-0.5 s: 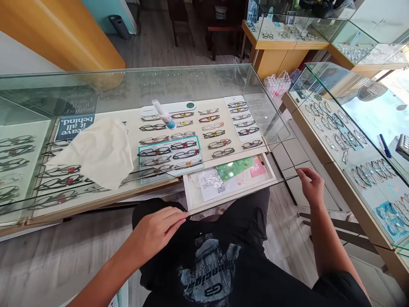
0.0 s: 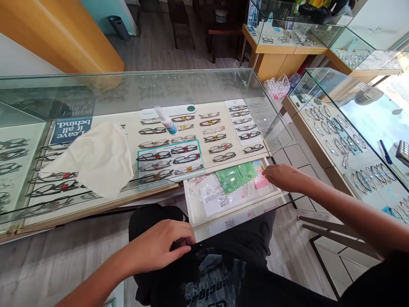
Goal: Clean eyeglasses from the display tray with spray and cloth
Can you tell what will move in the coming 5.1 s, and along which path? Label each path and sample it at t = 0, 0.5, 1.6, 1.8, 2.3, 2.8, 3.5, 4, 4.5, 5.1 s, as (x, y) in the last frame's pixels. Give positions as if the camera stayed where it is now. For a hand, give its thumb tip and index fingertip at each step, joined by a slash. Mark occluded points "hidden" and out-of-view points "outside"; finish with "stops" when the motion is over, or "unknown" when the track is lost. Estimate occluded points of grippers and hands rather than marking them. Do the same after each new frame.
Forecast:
black eyeglasses with yellow tag: (238, 107) (238, 107) (232, 107) (229, 102) (217, 149) (216, 143) (227, 87) (230, 87) stops
left hand: (193, 244)/(194, 248) (233, 154)/(235, 153) (234, 135)/(235, 135) (240, 150)/(241, 151) (233, 199)/(232, 201) (163, 159)/(164, 164) (164, 158)/(162, 164) (164, 158)/(162, 163) (164, 158)/(161, 162) (160, 157)/(160, 162)
right hand: (262, 178)/(261, 178) (230, 136)/(229, 136) (238, 106)/(235, 110) (235, 105)/(231, 107) (225, 152)/(222, 154) (226, 135)/(222, 135) (232, 86)/(232, 85) (208, 107)/(207, 106) (213, 159)/(212, 159) (241, 113)/(240, 111)

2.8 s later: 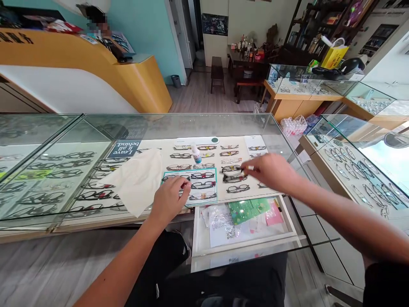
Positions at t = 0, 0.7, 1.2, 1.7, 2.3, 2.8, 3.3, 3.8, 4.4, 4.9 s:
black eyeglasses with yellow tag: (235, 177) (248, 127) (252, 127) stops
thin dark eyeglasses with yellow tag: (257, 148) (257, 148) (257, 148) (257, 148) (255, 148) (253, 143) (224, 207) (246, 150) (253, 137) (254, 137)
right hand: (245, 170)/(241, 169) (253, 126)/(253, 125) (232, 145)/(232, 143) (228, 189)/(228, 189) (260, 147)/(258, 145) (257, 145)/(254, 145) (231, 201)/(230, 203) (255, 150)/(254, 150) (259, 136)/(259, 134) (243, 152)/(241, 149)

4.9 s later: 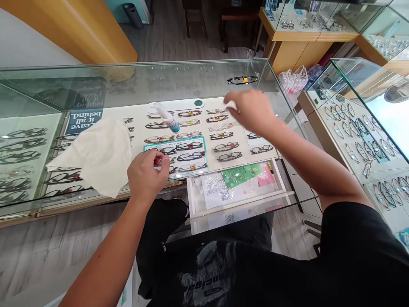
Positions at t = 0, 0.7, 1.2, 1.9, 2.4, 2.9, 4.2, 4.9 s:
thin eyeglasses with pink tag: (250, 117) (250, 117) (249, 118) (214, 182) (242, 113) (249, 109) (252, 108) (252, 108)
thin gray eyeglasses: (254, 125) (254, 125) (254, 125) (254, 125) (254, 125) (254, 125) (255, 126) (235, 141)
right hand: (230, 113)/(227, 109) (250, 124)/(249, 123) (255, 118)/(252, 118) (223, 176)/(222, 177) (253, 111)/(250, 112) (256, 107)/(255, 106) (260, 126)/(258, 125) (242, 141)/(241, 140)

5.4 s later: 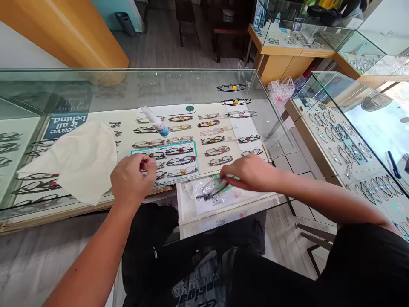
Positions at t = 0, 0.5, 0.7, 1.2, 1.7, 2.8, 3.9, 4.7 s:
thin gray eyeglasses: (213, 192) (241, 128) (241, 129) (246, 127) stops
black eyeglasses with red tag: (249, 139) (249, 139) (249, 139) (249, 139) (245, 138) (232, 162) (252, 141) (252, 141)
dark blue eyeglasses: (252, 153) (252, 153) (252, 153) (252, 153) (252, 153) (252, 153) (252, 153) (242, 167)
right hand: (227, 176)/(224, 175) (249, 126)/(249, 124) (250, 126)/(249, 124) (225, 188)/(222, 186) (251, 138)/(251, 140) (245, 161)/(241, 158) (240, 172)/(239, 170) (245, 166)/(246, 166)

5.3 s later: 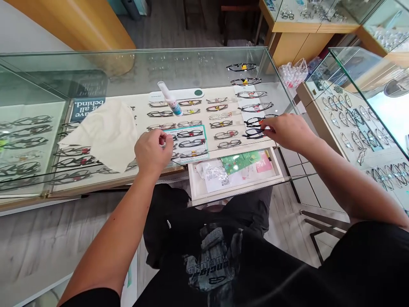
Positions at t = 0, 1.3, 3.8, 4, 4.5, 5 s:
small white spray bottle: (169, 98) (123, 97) (16, 144) (5, 140) (2, 142) (1, 141)
dark blue eyeglasses: (255, 133) (263, 133) stops
pale pink eyeglasses: (217, 101) (217, 101) (194, 166) (179, 182) (197, 71) (202, 76)
left hand: (169, 138)/(167, 142) (143, 105)/(132, 98) (50, 144)/(32, 145) (45, 146)/(27, 149) stops
right hand: (264, 132)/(262, 130) (243, 176)/(245, 175) (198, 181)/(199, 168) (189, 204)/(184, 185) (195, 79)/(206, 81) (197, 77)/(207, 82)

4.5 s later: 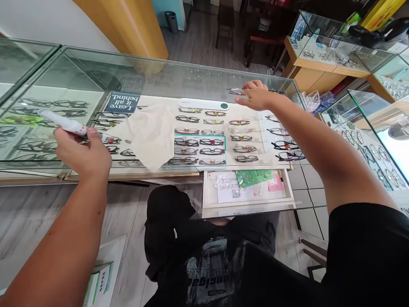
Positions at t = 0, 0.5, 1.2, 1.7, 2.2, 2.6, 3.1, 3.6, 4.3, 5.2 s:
small white spray bottle: (67, 125) (67, 124) (71, 127) (74, 129) (78, 130) (73, 129) (70, 125) (70, 125) (68, 124) (70, 128)
red eyeglasses with yellow tag: (240, 122) (240, 122) (240, 122) (240, 122) (238, 121) (223, 151) (218, 165) (243, 113) stops
right hand: (235, 97)/(241, 100) (234, 95)/(239, 100) (214, 192)/(212, 183) (236, 129)/(239, 124) (234, 124)/(237, 122) (223, 155)/(226, 144) (228, 186)/(215, 165) (240, 122)/(244, 118) (235, 121)/(239, 118) (239, 136)/(241, 132)

